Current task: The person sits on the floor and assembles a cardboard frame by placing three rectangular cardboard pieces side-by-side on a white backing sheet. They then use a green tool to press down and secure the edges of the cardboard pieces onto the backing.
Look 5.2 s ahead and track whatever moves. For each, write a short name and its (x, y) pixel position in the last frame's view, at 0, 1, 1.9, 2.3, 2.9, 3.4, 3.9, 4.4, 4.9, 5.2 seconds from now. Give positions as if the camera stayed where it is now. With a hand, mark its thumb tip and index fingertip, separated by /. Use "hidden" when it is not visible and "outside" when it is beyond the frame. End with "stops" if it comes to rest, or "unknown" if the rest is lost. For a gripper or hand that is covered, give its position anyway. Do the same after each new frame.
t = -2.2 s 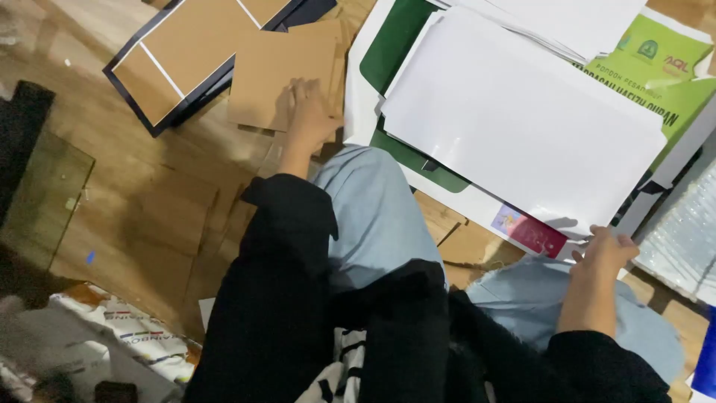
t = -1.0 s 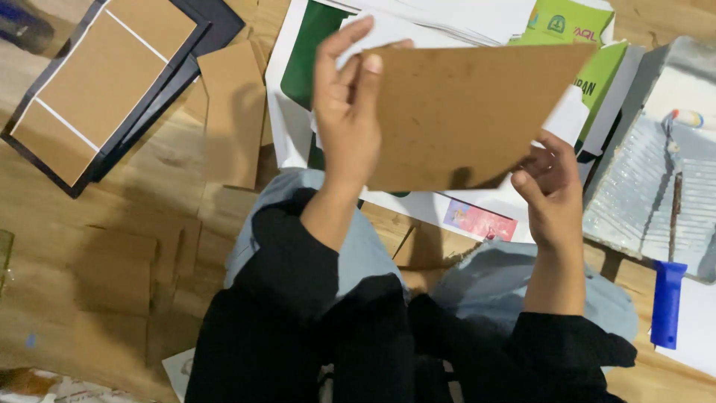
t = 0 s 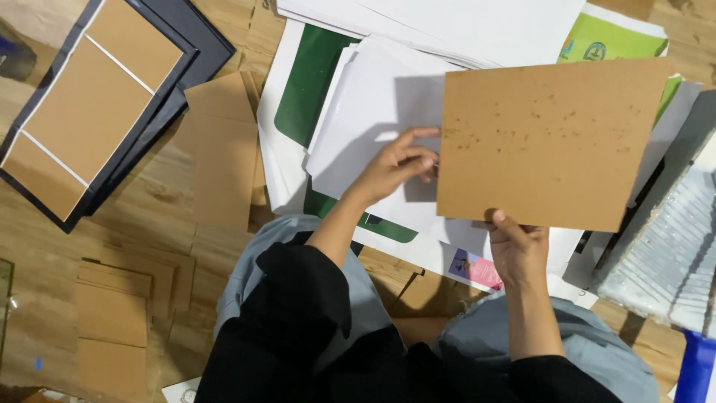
large speckled cardboard piece: (545, 146) (483, 175) (473, 170) (469, 171) (467, 170) (466, 169) stops
left hand: (430, 163)/(438, 130) (393, 145)/(406, 133) (408, 152)/(405, 131) (403, 155)/(404, 130) stops
right hand: (496, 212)/(520, 190) (520, 209)/(560, 181) (503, 204)/(544, 178) (498, 203)/(540, 176) (498, 199)/(541, 173) (493, 197)/(535, 178) (493, 198)/(531, 179) (490, 203)/(521, 180) (491, 206)/(516, 178) (490, 207)/(512, 179)

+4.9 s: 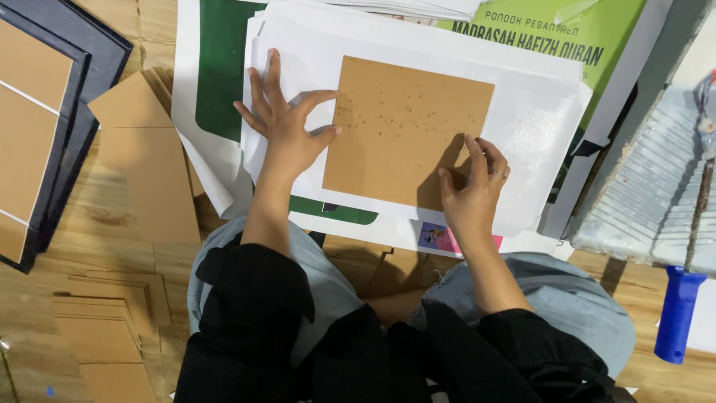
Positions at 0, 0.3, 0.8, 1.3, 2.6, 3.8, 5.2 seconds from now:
left hand: (336, 133)/(340, 103) (334, 134)/(338, 106) (333, 134)/(339, 106) (334, 131)/(333, 98) (340, 133)/(337, 91) (306, 160)/(311, 155) (318, 164)/(321, 154)
right hand: (447, 172)/(466, 138) (445, 173)/(462, 141) (445, 173)/(463, 142) (429, 187)/(454, 150) (415, 198)/(437, 154) (463, 219)/(471, 203) (448, 218)/(460, 201)

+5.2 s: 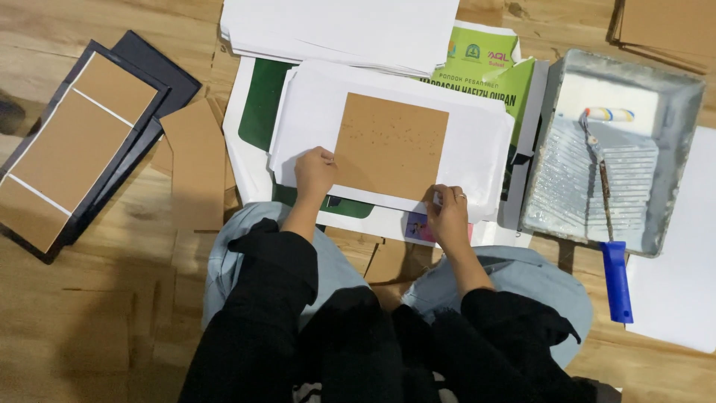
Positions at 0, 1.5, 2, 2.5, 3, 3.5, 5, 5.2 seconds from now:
narrow cardboard piece: (198, 182) (198, 182) (198, 182) (198, 182) (198, 182) (198, 182) (490, 157) (489, 154)
left hand: (328, 164)/(330, 158) (329, 166)/(329, 159) (315, 160)/(315, 151) (318, 165)/(324, 158) (329, 170)/(330, 155) (259, 146)/(248, 131) (464, 145)/(488, 139) (461, 148)/(465, 137)
right hand: (429, 205)/(437, 190) (441, 208)/(438, 201) (435, 210)/(435, 203) (435, 212)/(441, 196) (431, 213)/(438, 196) (433, 215)/(440, 199) (487, 167)/(512, 152) (482, 163)/(506, 151)

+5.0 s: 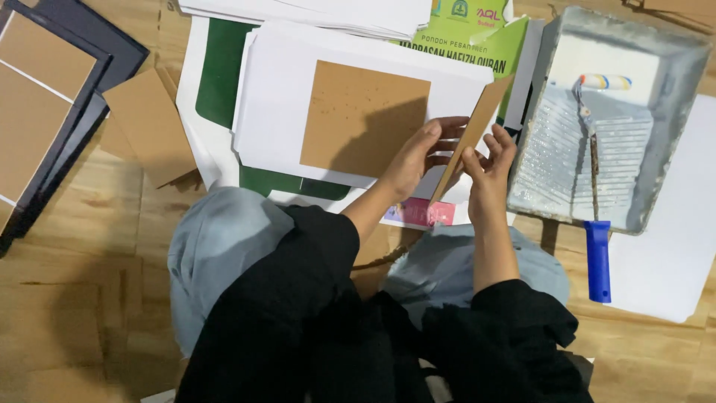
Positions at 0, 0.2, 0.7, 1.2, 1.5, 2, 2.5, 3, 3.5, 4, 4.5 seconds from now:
narrow cardboard piece: (470, 137) (470, 131) (454, 137) stops
left hand: (441, 124)/(469, 115) (439, 126)/(445, 112) (419, 157)/(408, 108) stops
right hand: (468, 146)/(497, 128) (464, 140)/(491, 126) (449, 152)/(495, 127) (448, 148)/(490, 124) (448, 146)/(491, 124) (450, 148)/(489, 126) (447, 151)/(486, 130) (448, 153)/(484, 135) stops

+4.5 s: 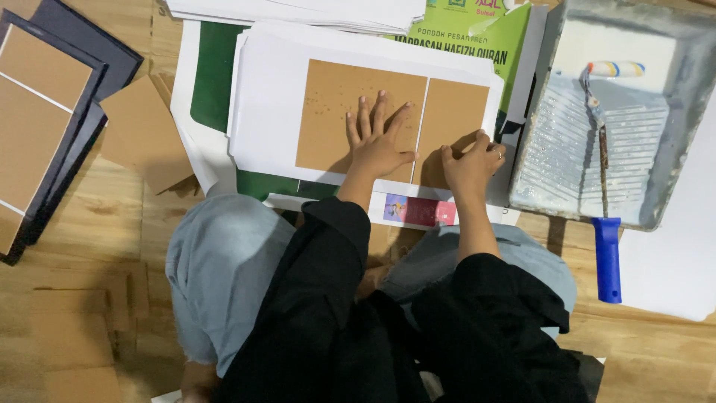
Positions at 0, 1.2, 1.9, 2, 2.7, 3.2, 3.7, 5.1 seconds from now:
right hand: (446, 152)/(483, 133) (449, 152)/(481, 135) (484, 165)/(489, 170) (482, 163)/(490, 165) (433, 158)/(448, 131) (426, 155)/(441, 126) (411, 179)/(441, 128) (410, 179)/(441, 127)

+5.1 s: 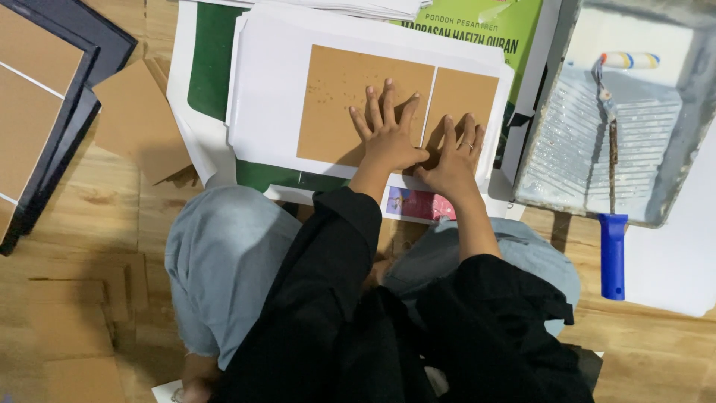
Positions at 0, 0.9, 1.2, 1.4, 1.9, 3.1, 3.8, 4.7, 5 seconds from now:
narrow cardboard piece: (142, 121) (142, 121) (142, 121) (142, 121) (147, 121) (144, 38) (215, 43) (250, 82) (255, 81)
left hand: (421, 154)/(415, 98) (418, 150)/(415, 97) (419, 148)/(415, 96) (420, 133)/(412, 97) (189, 153)/(159, 144) (171, 128)/(207, 62) (250, 103)/(219, 75) (242, 104)/(237, 95) (241, 108)/(236, 100)
right hand: (415, 173)/(449, 119) (417, 176)/(448, 119) (415, 164)/(449, 118) (401, 164)/(448, 116) (400, 165)/(453, 121) (396, 162)/(450, 116) (403, 109)/(430, 86) (279, 141)/(291, 101) (278, 143)/(290, 101)

